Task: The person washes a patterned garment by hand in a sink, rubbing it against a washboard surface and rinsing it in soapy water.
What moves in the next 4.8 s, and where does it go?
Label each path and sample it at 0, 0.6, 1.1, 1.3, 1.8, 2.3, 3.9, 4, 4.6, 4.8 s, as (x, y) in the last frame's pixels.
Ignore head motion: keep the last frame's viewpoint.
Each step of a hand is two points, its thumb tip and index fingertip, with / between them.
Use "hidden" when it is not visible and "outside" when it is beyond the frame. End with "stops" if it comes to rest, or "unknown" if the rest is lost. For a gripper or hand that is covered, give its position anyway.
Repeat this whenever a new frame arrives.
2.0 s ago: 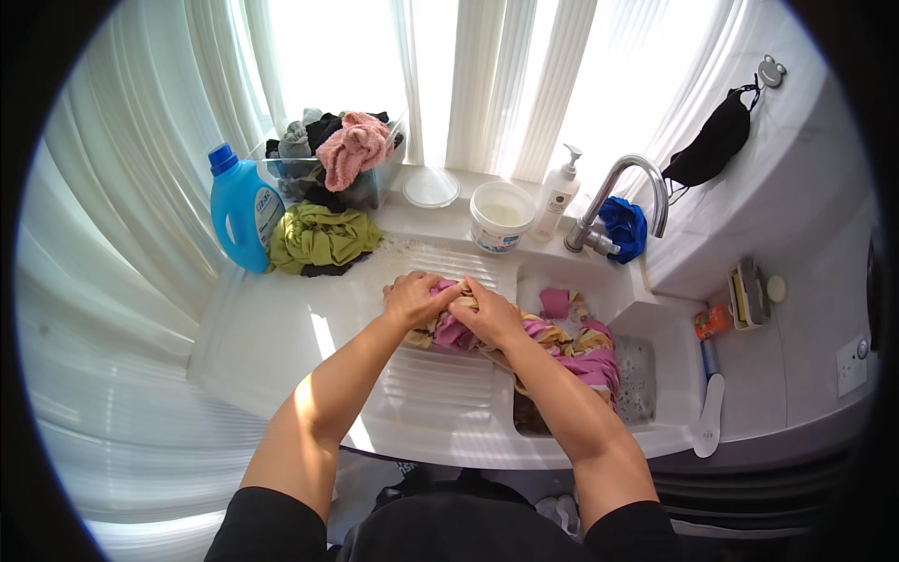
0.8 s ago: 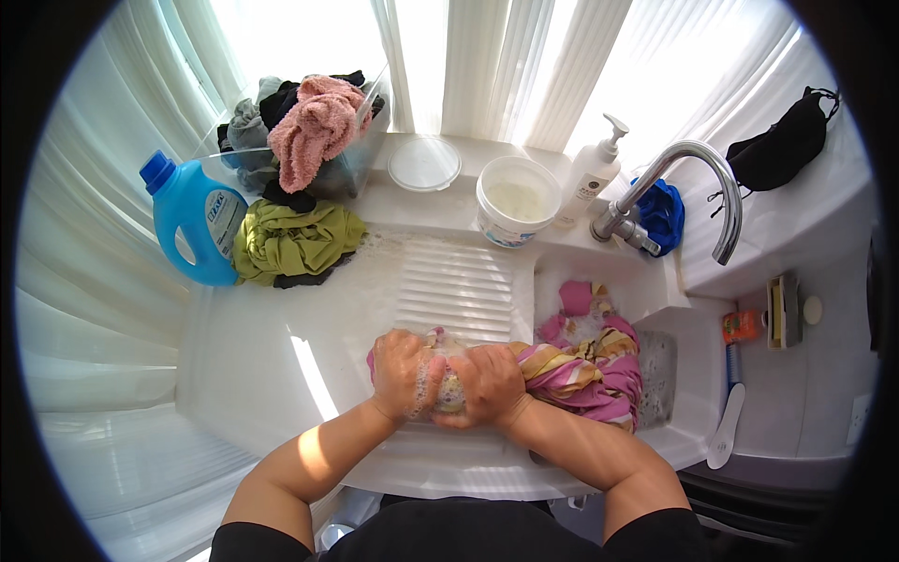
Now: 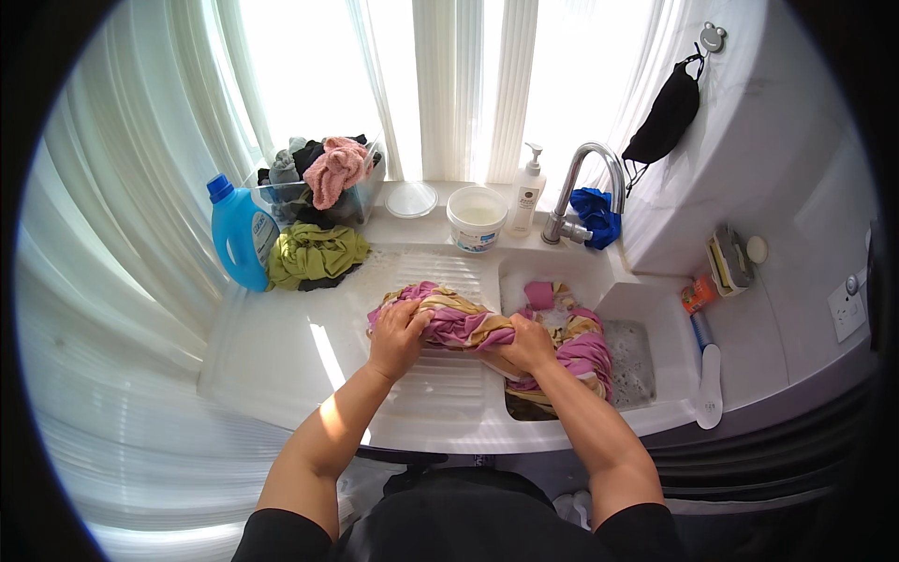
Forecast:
pink and yellow patterned garment: (489, 330) (398, 321) (432, 341) (445, 295) (432, 298) (427, 357) (436, 361) (436, 373) (437, 374) (439, 318)
left hand: (423, 330)/(428, 312) (258, 231)/(256, 233) (378, 358)/(382, 293) (375, 342)/(378, 295) (399, 326)/(379, 324) (440, 396)/(428, 376) (434, 369)/(423, 352) (435, 379)/(421, 366) (433, 397)/(423, 370) (435, 291)/(423, 297)
right hand: (483, 346)/(508, 327) (380, 275)/(397, 270) (507, 367)/(519, 341) (538, 274)/(554, 256) (464, 303)/(479, 297) (449, 409)/(443, 366) (444, 397)/(445, 353) (443, 403)/(448, 363) (455, 400)/(446, 360) (449, 299)/(462, 290)

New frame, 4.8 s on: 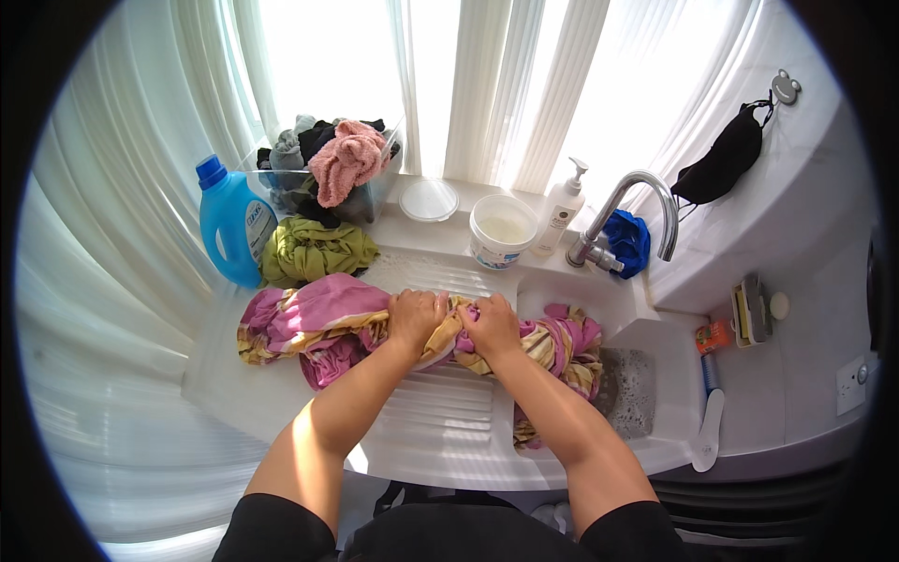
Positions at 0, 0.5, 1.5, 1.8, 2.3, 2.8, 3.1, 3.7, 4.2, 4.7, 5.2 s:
pink and yellow patterned garment: (447, 334) (439, 380) (447, 398) (442, 332) (441, 361) (438, 370) (435, 337) (445, 314) (455, 337) (444, 357) (442, 388)
left hand: (445, 305)/(431, 309) (445, 361)/(433, 361) (458, 424)/(445, 384) (449, 307)/(438, 308) (436, 327)/(427, 330) (375, 379)/(371, 342) (382, 305)/(360, 290) (380, 286)/(364, 289) (445, 286)/(426, 280) (450, 309)/(432, 309) (446, 363)/(436, 366)
right hand: (460, 316)/(474, 306) (440, 378)/(449, 357) (443, 432)/(451, 385) (439, 332)/(453, 311) (448, 319)/(457, 319) (503, 400)/(511, 358) (516, 332)/(528, 327) (519, 289)/(529, 292) (467, 282)/(479, 279) (451, 327)/(463, 313) (451, 370)/(456, 359)

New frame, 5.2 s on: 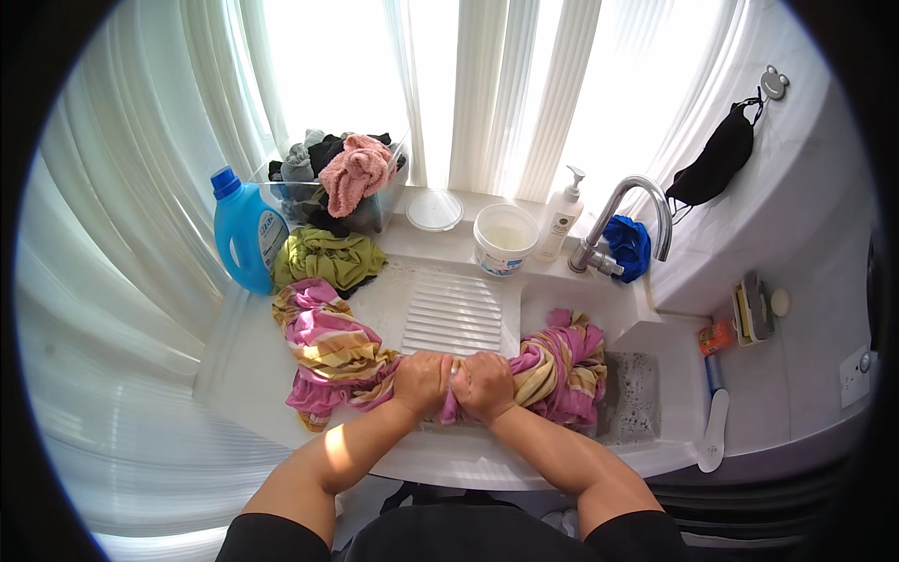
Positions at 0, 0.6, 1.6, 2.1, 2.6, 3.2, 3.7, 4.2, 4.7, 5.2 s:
pink and yellow patterned garment: (449, 391) (441, 369) (449, 406) (453, 401) (457, 389) (442, 401) (442, 357) (439, 361) (443, 340) (450, 343)
left hand: (453, 366)/(444, 369) (444, 354)/(431, 354) (443, 403)/(433, 404) (454, 404)/(445, 400) (459, 391)/(451, 376) (430, 421)/(419, 381) (439, 352)/(426, 346) (442, 326)/(432, 319) (444, 308)/(435, 305) (448, 317)/(437, 319)
right hand: (457, 373)/(463, 362) (453, 358)/(469, 350) (451, 411)/(460, 396) (456, 415)/(463, 396) (462, 408)/(465, 384) (459, 431)/(465, 387) (451, 369)/(457, 340) (449, 344)/(457, 323) (447, 333)/(459, 309) (453, 319)/(461, 316)

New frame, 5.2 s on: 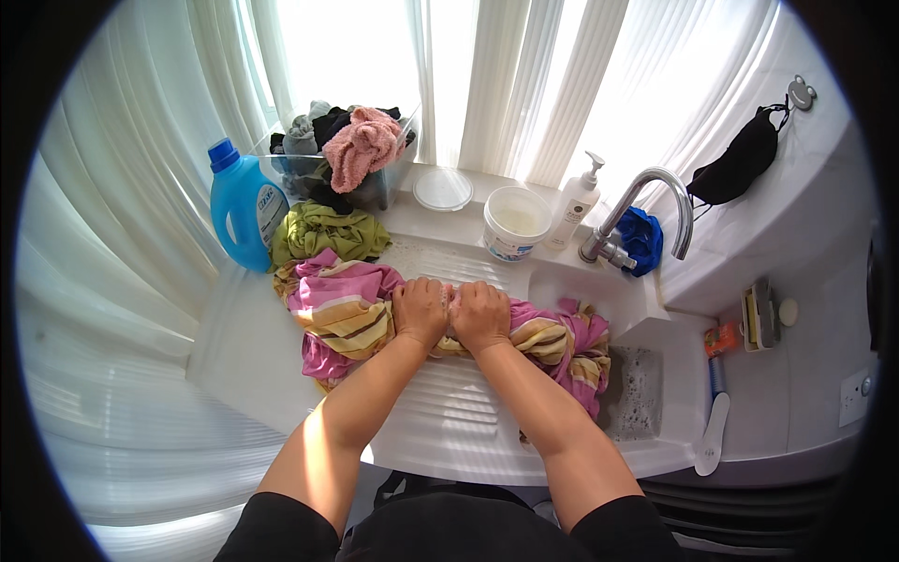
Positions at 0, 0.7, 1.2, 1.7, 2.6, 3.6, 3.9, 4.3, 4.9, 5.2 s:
pink and yellow patterned garment: (449, 330) (448, 331) (443, 373) (450, 313) (456, 336) (446, 338) (440, 379) (450, 337) (448, 346) (442, 379)
left hand: (449, 303)/(437, 304) (447, 302)/(435, 293) (354, 354)/(364, 332) (409, 353)/(401, 305) (452, 309)/(443, 296) (440, 308)/(428, 303) (435, 395)/(427, 357) (445, 306)/(442, 305) (452, 312)/(436, 301) (442, 363)/(431, 354)
right hand: (454, 306)/(462, 302) (453, 306)/(466, 289) (518, 392)/(515, 351) (495, 350)/(497, 312) (453, 327)/(463, 285) (451, 301)/(462, 296) (444, 409)/(449, 370) (454, 318)/(466, 315) (457, 325)/(464, 313) (448, 367)/(461, 360)

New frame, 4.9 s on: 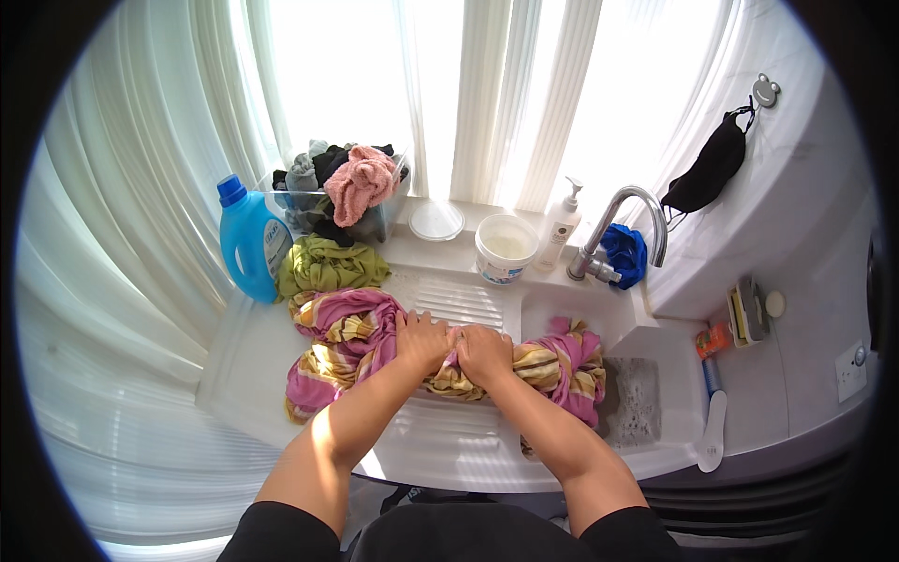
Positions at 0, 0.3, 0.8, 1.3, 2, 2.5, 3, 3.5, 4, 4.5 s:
pink and yellow patterned garment: (449, 368) (445, 400) (457, 405) (456, 404) (447, 384) (467, 368) (436, 366) (435, 378) (452, 341) (428, 343)
left hand: (451, 336)/(436, 326) (445, 384)/(434, 377) (454, 405)/(444, 395) (452, 412)/(443, 389) (453, 353)/(444, 364) (438, 398)/(433, 329) (350, 382)/(339, 341) (365, 414)/(385, 364) (380, 349)/(387, 351) (407, 297)/(394, 286)
right hand: (457, 348)/(463, 337) (450, 388)/(463, 381) (450, 422)/(459, 397) (452, 429)/(457, 395) (450, 375)/(459, 365) (523, 399)/(523, 350) (518, 363)/(517, 355) (523, 386)/(520, 341) (552, 330)/(567, 333) (476, 301)/(494, 305)

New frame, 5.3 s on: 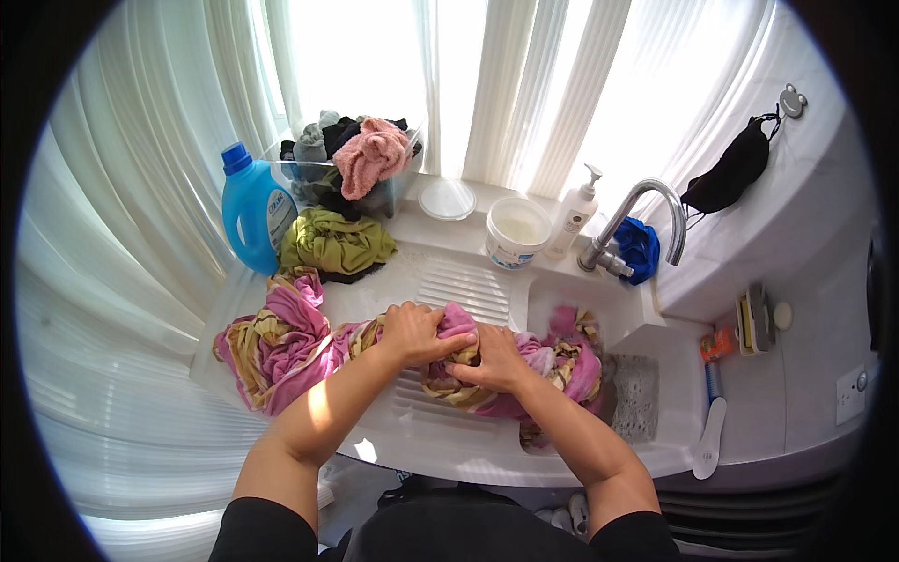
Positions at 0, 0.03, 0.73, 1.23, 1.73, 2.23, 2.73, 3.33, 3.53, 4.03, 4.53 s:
pink and yellow patterned garment: (438, 358) (440, 367) (447, 405) (451, 391) (446, 377) (449, 356) (450, 349) (445, 340) (445, 399) (444, 384) (450, 356)
left hand: (464, 346)/(441, 318) (461, 369)/(442, 333) (449, 425)/(427, 399) (458, 415)/(449, 377) (456, 372)/(450, 339) (465, 311)/(449, 309) (461, 295)/(446, 291) (458, 287)/(440, 291) (457, 434)/(447, 402) (457, 404)/(448, 366) (462, 321)/(439, 318)
right hand: (451, 374)/(459, 332) (451, 395)/(456, 342) (454, 450)/(468, 401) (471, 436)/(478, 388) (447, 390)/(458, 344) (457, 340)/(469, 333) (469, 299)/(483, 292) (458, 309)/(473, 298) (470, 417)/(480, 404) (445, 389)/(456, 362) (460, 337)/(468, 329)

